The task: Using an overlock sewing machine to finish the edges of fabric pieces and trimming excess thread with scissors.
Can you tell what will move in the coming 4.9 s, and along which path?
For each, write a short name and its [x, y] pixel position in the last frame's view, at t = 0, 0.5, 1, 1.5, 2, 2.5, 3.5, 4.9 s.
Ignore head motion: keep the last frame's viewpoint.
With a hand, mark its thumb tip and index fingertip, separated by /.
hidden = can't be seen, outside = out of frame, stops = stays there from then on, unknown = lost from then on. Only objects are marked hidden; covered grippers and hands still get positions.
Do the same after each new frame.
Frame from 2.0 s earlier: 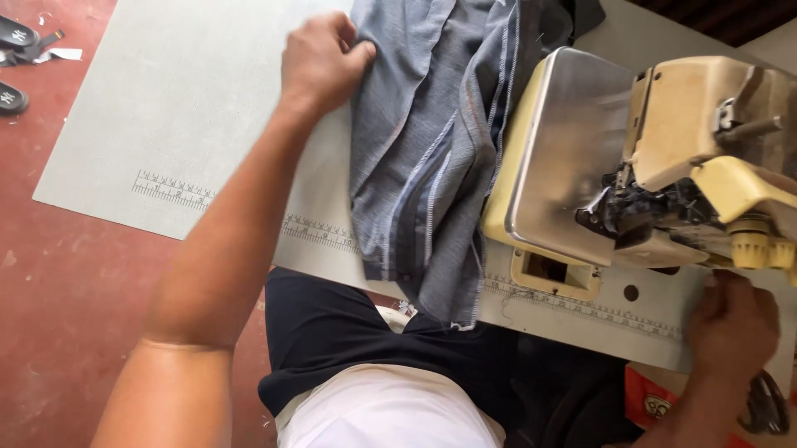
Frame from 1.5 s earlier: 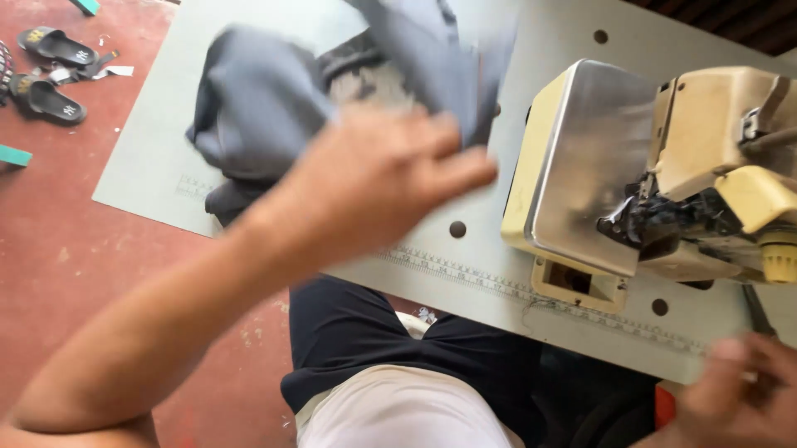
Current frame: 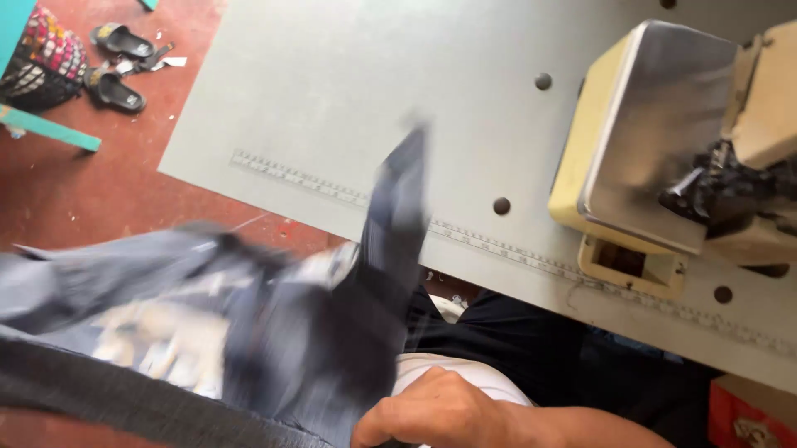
grey embroidered garment: [237, 336] [487, 234] [523, 207] [532, 199] [546, 192] [547, 196] [544, 183] [513, 201]
right hand: outside/[365, 438] [557, 393]/[558, 365] [583, 285]/[579, 271] [604, 303]/[597, 329] [590, 321]/[585, 352] [609, 326]/[609, 359] [617, 287]/[620, 319] [623, 313]/[619, 330]

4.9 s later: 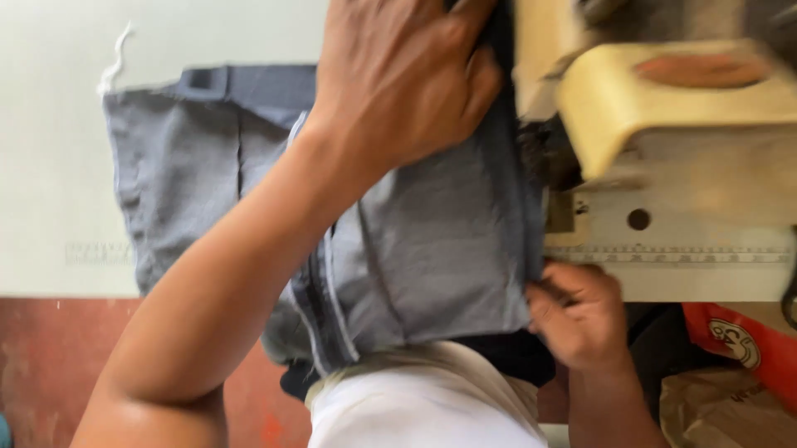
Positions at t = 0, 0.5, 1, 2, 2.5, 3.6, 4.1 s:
grey embroidered garment: [342, 218] [328, 193] [358, 163] [342, 166] [368, 195] [355, 110] [349, 93]
left hand: [475, 74]/outside [532, 255]/[534, 249] [506, 274]/[536, 222] [344, 256]/[306, 193] [365, 113]/[363, 63] [525, 306]/[533, 236] [484, 306]/[529, 220]
right hand: [522, 289]/[526, 306] [519, 341]/[546, 337] [510, 327]/[539, 351] [501, 293]/[495, 286] [505, 311]/[514, 336] [503, 268]/[506, 288] [513, 241]/[485, 241]

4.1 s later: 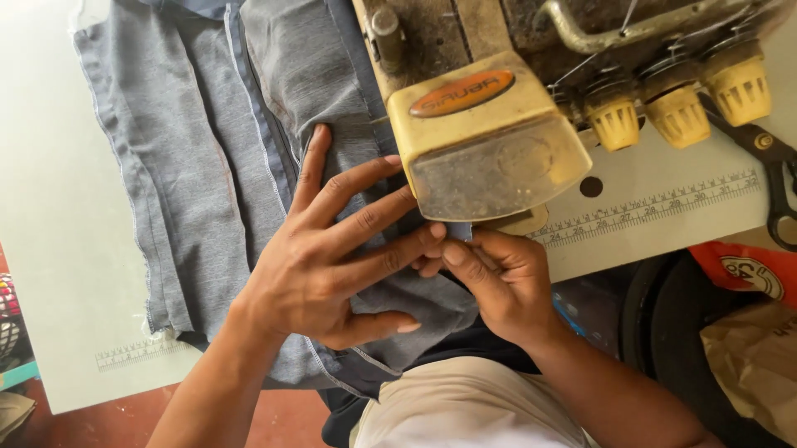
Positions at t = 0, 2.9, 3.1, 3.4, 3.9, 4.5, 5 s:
grey embroidered garment: [255, 174] [198, 274] [198, 281] [158, 313] [133, 371] [250, 266] [262, 256]
left hand: [417, 322]/[440, 234] [193, 366]/[173, 368] [169, 382]/[172, 375] outside [143, 162]/[148, 213] [408, 231]/[397, 205] [405, 255]/[407, 238]
right hand: [450, 252]/[432, 256] [450, 280]/[449, 272] [222, 347]/[194, 358] [183, 324]/[182, 327] [353, 409]/[356, 386] [453, 287]/[482, 310] [448, 290]/[446, 298]

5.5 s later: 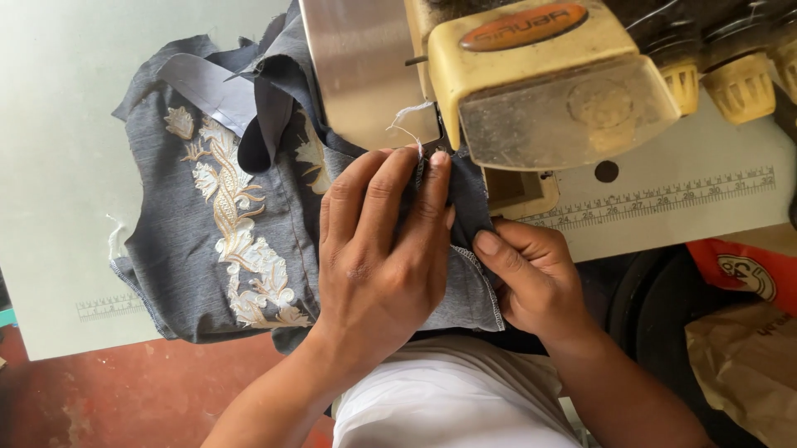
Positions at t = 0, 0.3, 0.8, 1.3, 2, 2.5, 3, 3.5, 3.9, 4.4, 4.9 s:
grey embroidered garment: [286, 205] [290, 198] [300, 200] [289, 193] [279, 182] [287, 204] [298, 190] [310, 162] [293, 151] [296, 141] [259, 113]
left hand: [447, 205]/[441, 156] [446, 199]/[440, 150] [467, 236]/[456, 245] [465, 219]/[455, 176] [429, 125]/[411, 94] [341, 26]/outside [223, 151]/[199, 75] [464, 255]/[473, 229] [443, 240]/[459, 175] [453, 272]/[464, 192] [430, 256]/[451, 172]
right hand: [481, 238]/[501, 273] [479, 230]/[472, 257] [466, 249]/[471, 253] [478, 260]/[464, 263] [468, 264]/[469, 278] [473, 271]/[470, 271] [472, 316]/[492, 335] [498, 323]/[534, 333] [471, 287]/[470, 287] [457, 288]/[450, 284] [473, 251]/[462, 232]

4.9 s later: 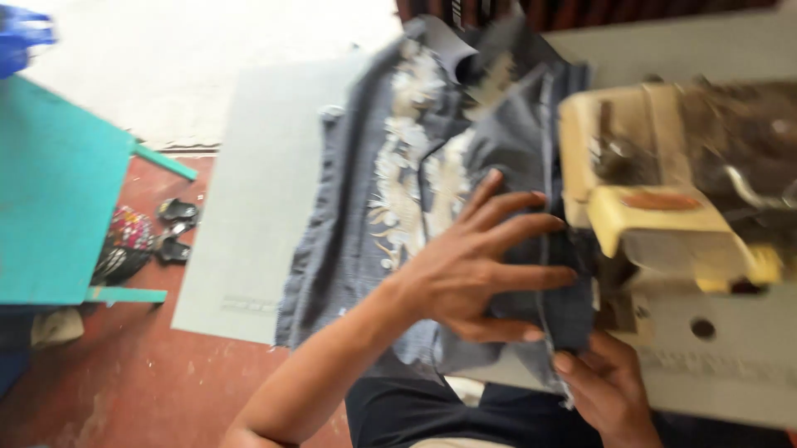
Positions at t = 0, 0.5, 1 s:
grey embroidered garment: [430, 205] [453, 205] [429, 188]
left hand: [542, 334]/[570, 278] [410, 268]/[389, 208] [593, 341]/[581, 321]
right hand: [557, 356]/[548, 338] [579, 344]/[587, 330] [578, 357]/[572, 358]

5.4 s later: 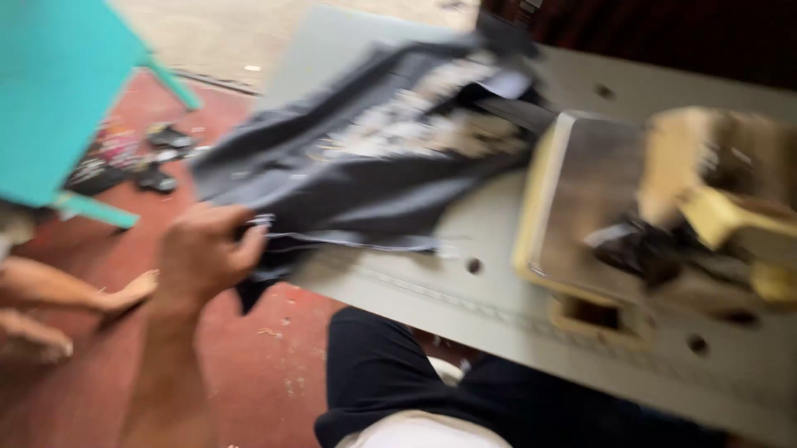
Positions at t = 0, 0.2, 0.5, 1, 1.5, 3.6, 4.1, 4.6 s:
left hand: [257, 229]/[251, 226] [296, 231]/[288, 226] [454, 244]/[461, 225] [626, 235]/[616, 221] [623, 190]/[606, 188] unknown

